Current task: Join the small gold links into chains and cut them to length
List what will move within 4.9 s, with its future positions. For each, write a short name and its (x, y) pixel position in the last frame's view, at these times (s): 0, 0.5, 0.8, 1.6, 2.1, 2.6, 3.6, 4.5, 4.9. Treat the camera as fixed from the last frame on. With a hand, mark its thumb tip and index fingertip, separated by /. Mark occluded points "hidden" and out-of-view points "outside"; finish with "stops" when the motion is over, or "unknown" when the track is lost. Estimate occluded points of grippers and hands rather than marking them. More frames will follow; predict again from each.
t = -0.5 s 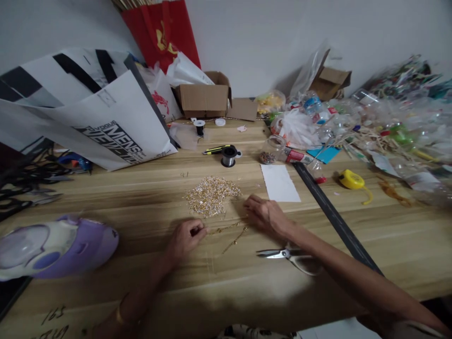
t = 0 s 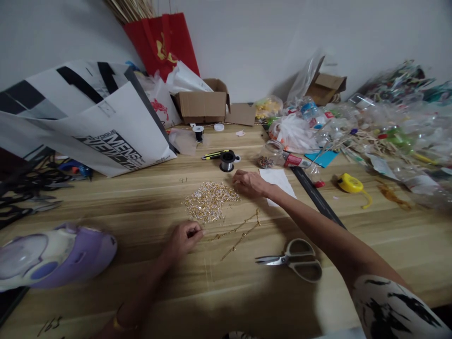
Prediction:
left hand: (204, 231)/(195, 239) (204, 230)/(195, 239) (205, 229)/(195, 237) (215, 233)/(207, 242) (215, 233)/(208, 242) (216, 232)/(208, 241) (224, 197)/(218, 204) (228, 179)/(229, 180) (229, 183)/(230, 185)
right hand: (238, 185)/(235, 184) (234, 186)/(234, 187) (238, 181)/(235, 182) (240, 168)/(237, 167) (236, 166)/(238, 165) (235, 167)/(236, 166) (233, 163)/(233, 164) unknown

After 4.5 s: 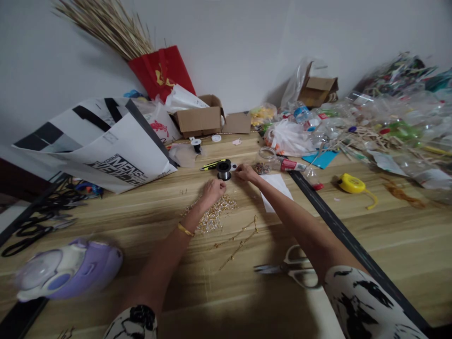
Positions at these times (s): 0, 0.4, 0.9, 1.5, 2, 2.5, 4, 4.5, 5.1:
left hand: (224, 188)/(226, 189) (226, 192)/(227, 194) (224, 193)/(225, 195) (222, 194)/(224, 196) (215, 187)/(218, 187) (210, 189)/(217, 187) (212, 191)/(212, 194) (211, 192)/(215, 192) (213, 192)/(213, 195)

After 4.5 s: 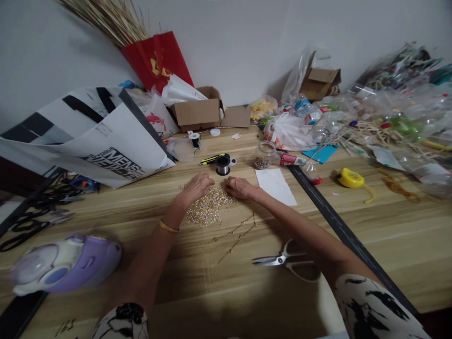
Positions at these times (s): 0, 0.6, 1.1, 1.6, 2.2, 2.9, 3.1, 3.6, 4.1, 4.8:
left hand: (209, 186)/(213, 186) (212, 187)/(211, 190) (224, 196)/(224, 198) (232, 213)/(235, 214) (232, 241)/(235, 247) (229, 253)/(230, 261) (227, 252)/(229, 259) (219, 239)/(221, 243) (212, 238)/(215, 239) (204, 243)/(208, 247)
right hand: (227, 190)/(228, 188) (229, 189)/(228, 187) (230, 197)/(226, 196) (236, 211)/(234, 212) (239, 242)/(236, 244) (236, 256)/(232, 259) (235, 253)/(232, 255) (240, 255)/(236, 253) (254, 238)/(252, 240) (253, 235)/(253, 238)

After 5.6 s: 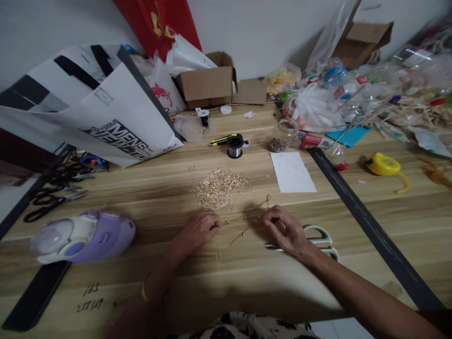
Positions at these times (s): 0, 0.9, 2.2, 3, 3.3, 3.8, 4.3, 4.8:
thin gold link chain: (250, 214) (243, 221) stops
left hand: (215, 226)/(216, 232) (201, 200)/(205, 202) (194, 206)/(198, 208) (200, 204)/(203, 204) (207, 206)/(212, 204) (208, 204)/(211, 206) (219, 199)/(219, 202) (217, 192)/(219, 196)
right hand: (268, 223)/(267, 226) (254, 216)/(253, 218) stops

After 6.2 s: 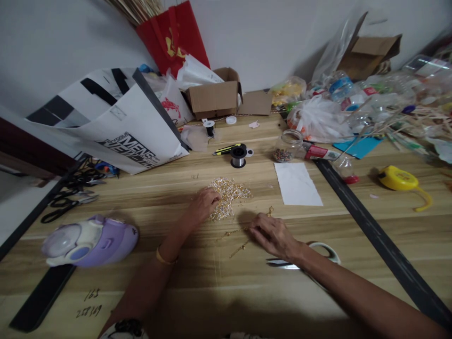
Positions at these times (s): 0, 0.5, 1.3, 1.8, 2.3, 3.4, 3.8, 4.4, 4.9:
left hand: (218, 200)/(219, 205) (213, 201)/(219, 201) (211, 202)/(214, 206) (211, 203)/(213, 208) (215, 204)/(217, 207) (214, 203)/(214, 207) (214, 203)/(214, 205) (215, 201)/(217, 201) (235, 215)/(231, 213)

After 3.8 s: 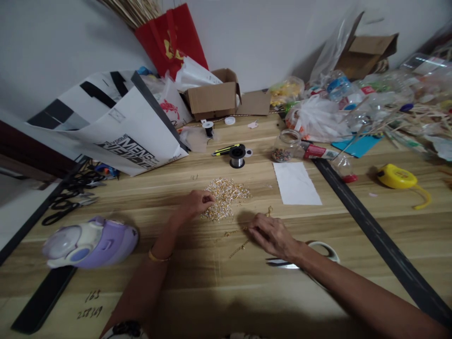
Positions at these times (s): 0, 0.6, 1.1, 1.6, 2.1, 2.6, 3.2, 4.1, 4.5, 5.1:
left hand: (213, 203)/(214, 205) (215, 202)/(216, 202) (234, 215)/(230, 214) (250, 222)/(245, 221) (251, 224)/(247, 222) (250, 223)/(247, 224) (199, 196)/(199, 199) (238, 222)/(241, 220) (250, 225)/(249, 226) (250, 226)/(247, 226)
right hand: (253, 231)/(251, 233) (253, 231)/(251, 233) (254, 224)/(254, 228) (253, 222)/(251, 222) (251, 223)/(252, 226) (252, 223)/(252, 226) (252, 223)/(254, 227) (253, 222)/(254, 225) (253, 223)/(253, 226) (251, 225)/(251, 228)

